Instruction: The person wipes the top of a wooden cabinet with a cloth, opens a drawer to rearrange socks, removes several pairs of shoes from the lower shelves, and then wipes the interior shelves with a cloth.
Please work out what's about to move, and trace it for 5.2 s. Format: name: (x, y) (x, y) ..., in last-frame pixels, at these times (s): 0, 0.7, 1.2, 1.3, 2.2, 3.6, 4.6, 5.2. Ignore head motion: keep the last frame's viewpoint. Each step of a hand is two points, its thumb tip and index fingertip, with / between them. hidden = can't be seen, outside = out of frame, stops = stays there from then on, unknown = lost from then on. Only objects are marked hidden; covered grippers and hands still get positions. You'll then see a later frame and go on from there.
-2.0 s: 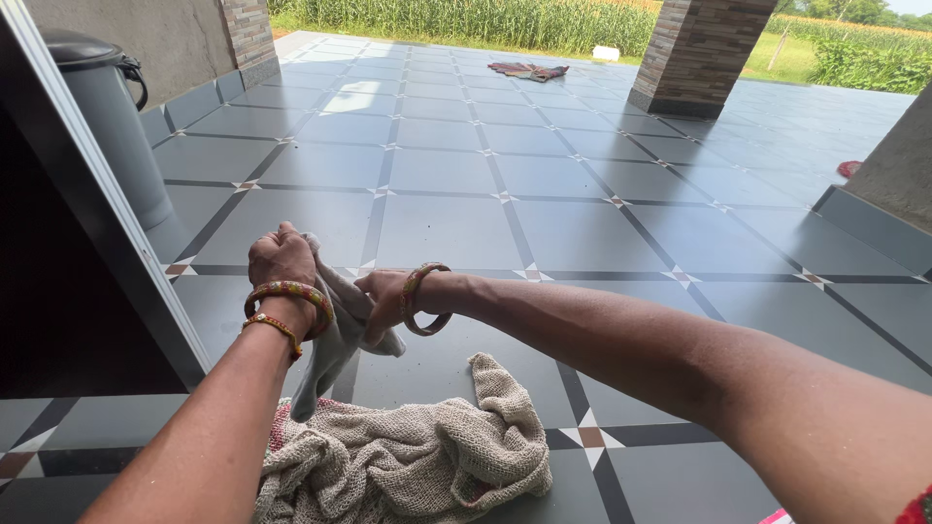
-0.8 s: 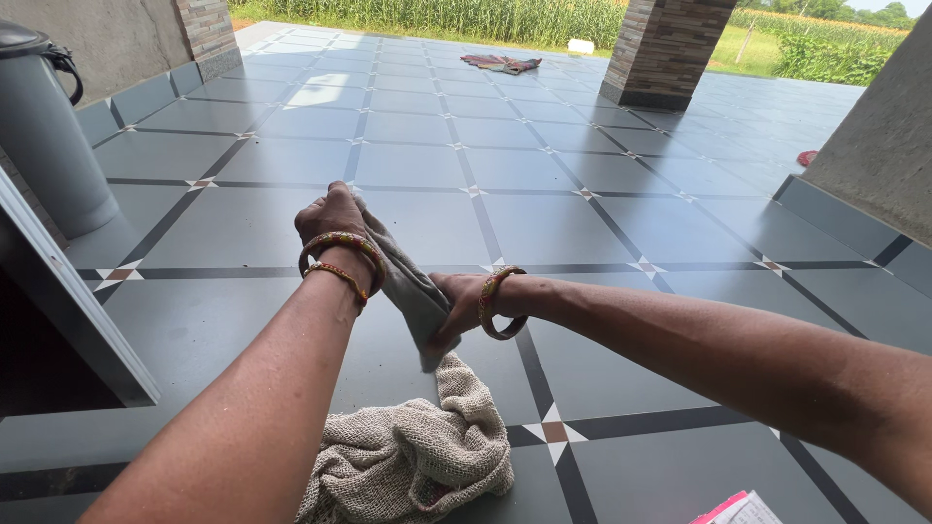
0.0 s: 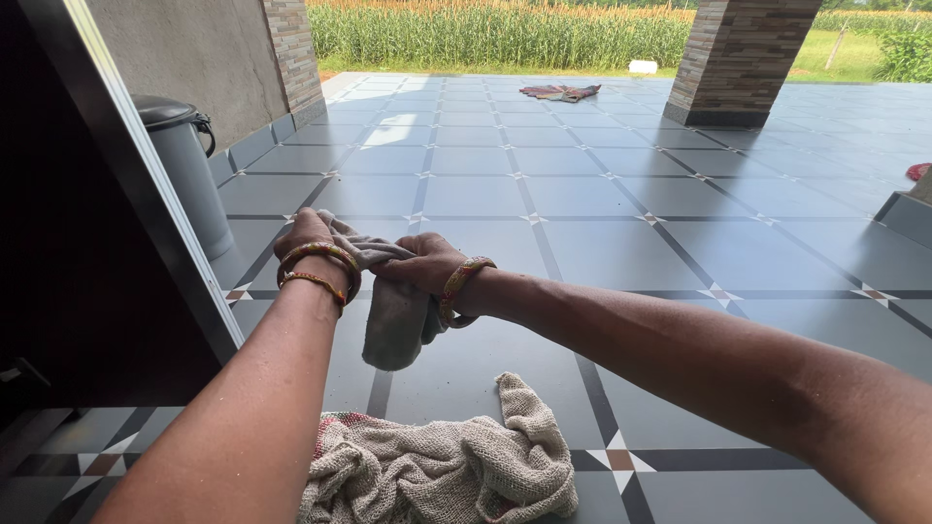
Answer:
bunch of light grey socks: (390, 291) (330, 268) (322, 287) (315, 287) (282, 304) (270, 310) (136, 128) (175, 160)
dark cabinet door with metal edge: (102, 233) (102, 233) (102, 233) (102, 233) outside outside stops
left hand: (311, 219)/(325, 219) (289, 240)/(277, 212) (343, 271)/(309, 220) (335, 265)/(305, 224) (294, 268)/(237, 232) (230, 266)/(203, 257) (47, 47)/(113, 111) (182, 146)/(183, 178)
right hand: (374, 267)/(379, 265) (317, 249)/(333, 232) (305, 245)/(306, 236) (298, 245)/(298, 234) (99, 167)/(159, 136) outside/(55, 222) (97, 87)/(113, 97) (184, 160)/(184, 151)

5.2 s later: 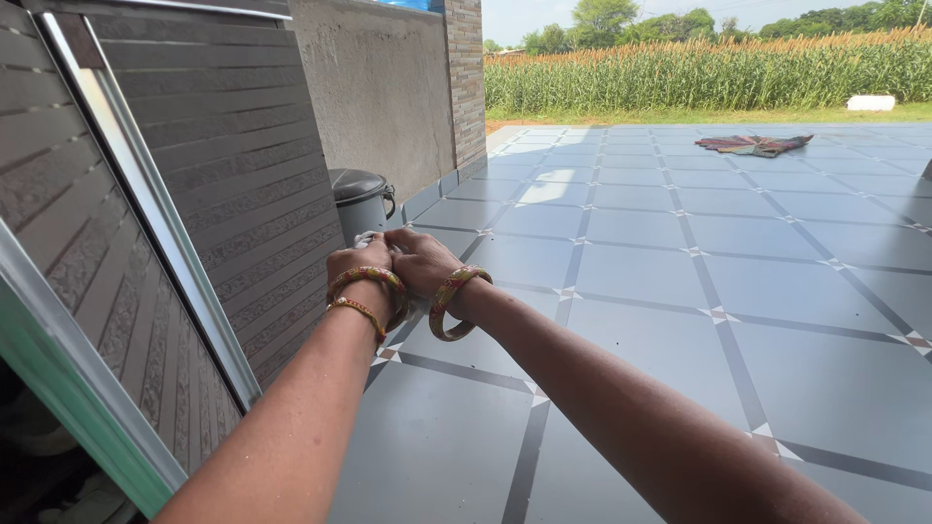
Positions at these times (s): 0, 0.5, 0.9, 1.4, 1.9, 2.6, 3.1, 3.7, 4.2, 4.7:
bunch of light grey socks: (376, 247) (414, 263) (443, 241) (442, 238) (446, 233) (436, 161) (430, 110) outside outside outside
left hand: (384, 237)/(378, 262) (406, 249)/(399, 256) (429, 222)/(427, 239) (443, 225)/(433, 237) (444, 220)/(435, 233) (435, 147)/(428, 164) (429, 95)/(424, 120) outside/(407, 1) outside outside
right hand: (383, 250)/(383, 236) (411, 265)/(408, 247) (441, 253)/(429, 222) (452, 260)/(445, 228) (452, 262)/(449, 225) (444, 196)/(443, 149) (435, 134)/(433, 93) outside outside outside

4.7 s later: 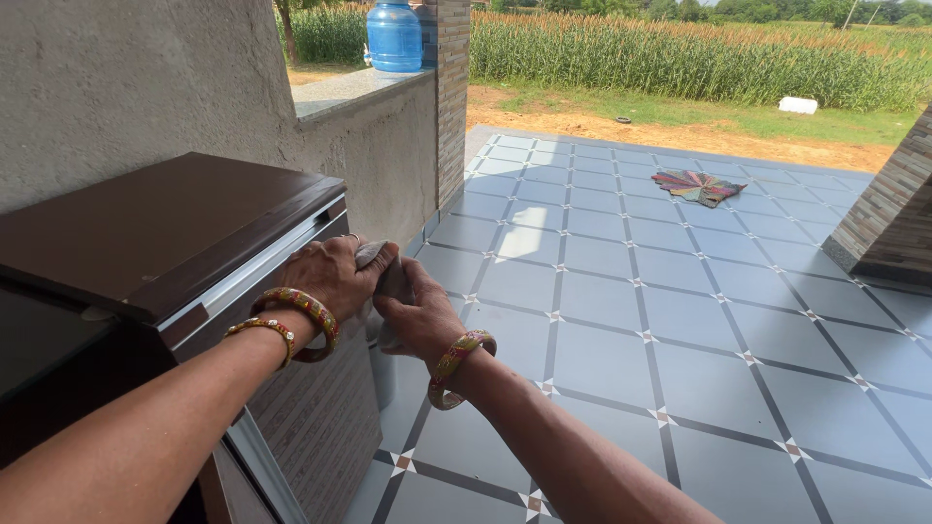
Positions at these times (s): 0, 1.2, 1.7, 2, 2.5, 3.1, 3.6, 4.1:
bunch of light grey socks: (382, 277) (267, 288) (258, 293) (242, 289) (239, 289) (240, 286) (251, 297) (252, 301)
brown drawer with metal handle: (248, 298) (248, 298) (309, 319) (307, 323) (332, 323) (361, 329) (371, 336) (375, 346)
black plastic bag: hidden hidden hidden hidden (316, 292) (316, 292) (316, 292) (313, 335)
left hand: (391, 247)/(364, 269) (231, 248)/(233, 281) (226, 264)/(214, 286) (197, 258)/(204, 284) (200, 254)/(197, 283) (199, 254)/(199, 286) (218, 269)/(208, 298) (217, 273)/(211, 306)
right hand: (376, 297)/(384, 263) (339, 295)/(323, 305) (304, 303)/(291, 313) (305, 303)/(288, 323) (330, 321)/(324, 343) (365, 328)/(359, 345) (357, 333)/(371, 284) (340, 366)/(343, 344)

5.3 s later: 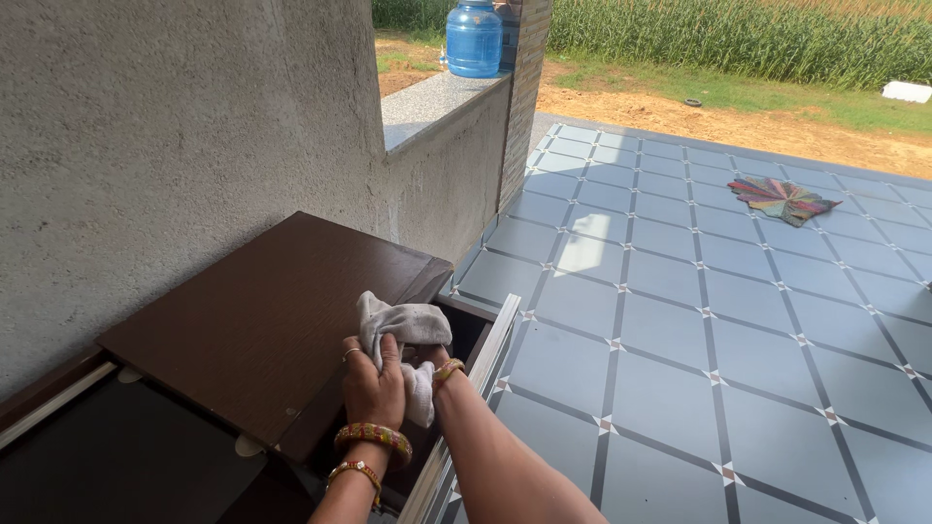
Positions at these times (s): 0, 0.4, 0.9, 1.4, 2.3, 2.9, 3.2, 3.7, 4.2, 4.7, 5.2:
bunch of light grey socks: (405, 338) (422, 330) (413, 350) (411, 344) (400, 341) (411, 360) (410, 365) (409, 374) (420, 363) stops
dark grey sock with pink marks: hidden hidden hidden hidden hidden (437, 317) (415, 334) (430, 328) (418, 280) (395, 272) (379, 240)
dark grey sock with pink marks: hidden hidden hidden hidden hidden hidden hidden hidden (386, 245) (367, 232) (371, 267)
left hand: (390, 335)/(379, 339) (410, 351)/(395, 349) (389, 350)/(370, 346) (376, 337)/(377, 358) (369, 351)/(350, 369) (377, 366)/(357, 371) (364, 363)/(351, 367) (382, 390)/(373, 389) (398, 328)/(400, 327) (374, 245)/(378, 260) (345, 244)/(350, 230)
right hand: (409, 319)/(397, 329) (434, 316)/(437, 336) (470, 313)/(471, 338) (463, 327)/(461, 332) (443, 335)/(455, 330) (444, 314)/(462, 313) (431, 338)/(447, 337) (431, 308)/(436, 311) (430, 266)/(436, 259) (417, 274)/(410, 262) (400, 240)/(389, 218)

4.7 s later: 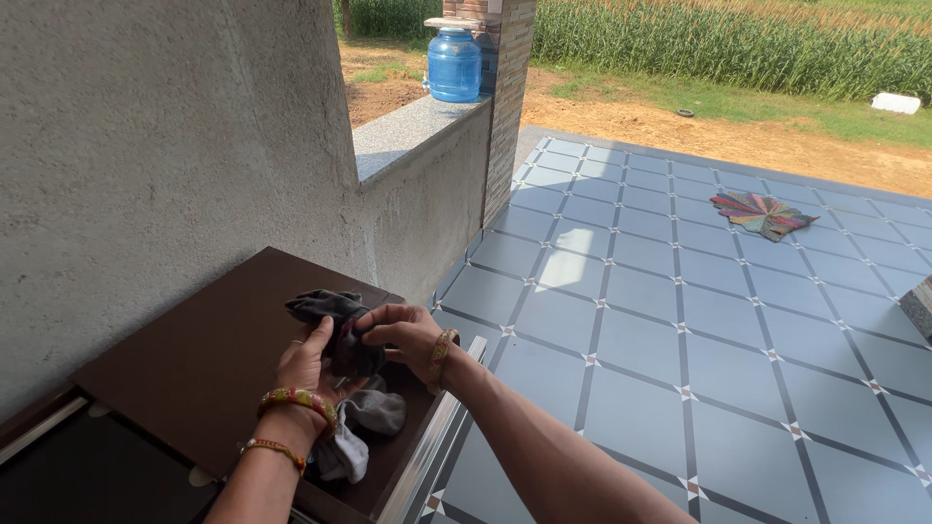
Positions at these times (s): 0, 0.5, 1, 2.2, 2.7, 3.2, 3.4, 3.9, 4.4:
dark grey sock with pink marks: (347, 338) (334, 306) (333, 308) (297, 299) (303, 300) (389, 315) (417, 317) (480, 336) (546, 349)
dark grey sock with pink marks: (317, 306) (321, 337) (324, 367) (263, 383) stops
left hand: (325, 316)/(332, 325) (300, 312)/(306, 297) (316, 315)/(307, 308) (250, 285)/(265, 308) (271, 296)/(276, 295) (355, 327)/(358, 331) (386, 303)/(399, 307) (448, 335)/(447, 345) (544, 320)/(555, 325)
right hand: (367, 339)/(362, 327) (353, 307)/(345, 284) (348, 303)/(366, 291) (319, 258)/(324, 287) (328, 308)/(342, 291) (402, 297)/(397, 305) (436, 301)/(432, 305) (483, 313)/(484, 325) (543, 307)/(539, 317)

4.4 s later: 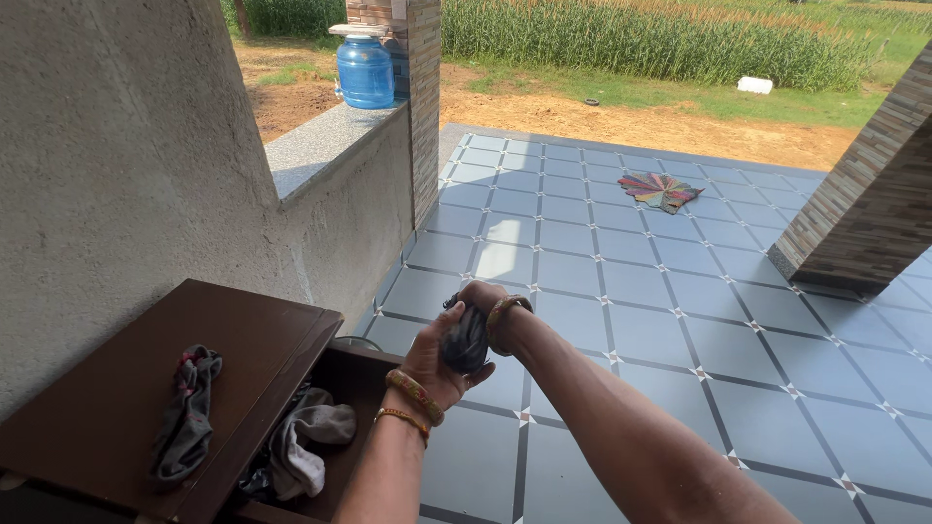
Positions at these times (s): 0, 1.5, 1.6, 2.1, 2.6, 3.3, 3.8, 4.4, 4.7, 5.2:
dark grey sock with pink marks: (465, 338) (462, 310) (476, 318) (463, 320) (442, 326) (399, 338) (391, 344) (311, 381) (307, 406) (299, 456)
left hand: (456, 312)/(468, 315) (458, 276)/(452, 319) (483, 294)/(469, 319) (418, 283)/(415, 296) (370, 336)/(372, 351) (312, 365)/(324, 375) (400, 378)/(371, 346) (272, 382)/(295, 377) (279, 377)/(290, 381) (182, 442)/(193, 441)
right hand: (460, 299)/(458, 308) (548, 271)/(561, 288) (518, 277)/(506, 287) (497, 294)/(499, 319) (492, 282)/(494, 300) (458, 299)/(460, 300) (387, 310)/(389, 303) (326, 352)/(356, 364) (312, 396)/(330, 397) (313, 463)/(328, 460)

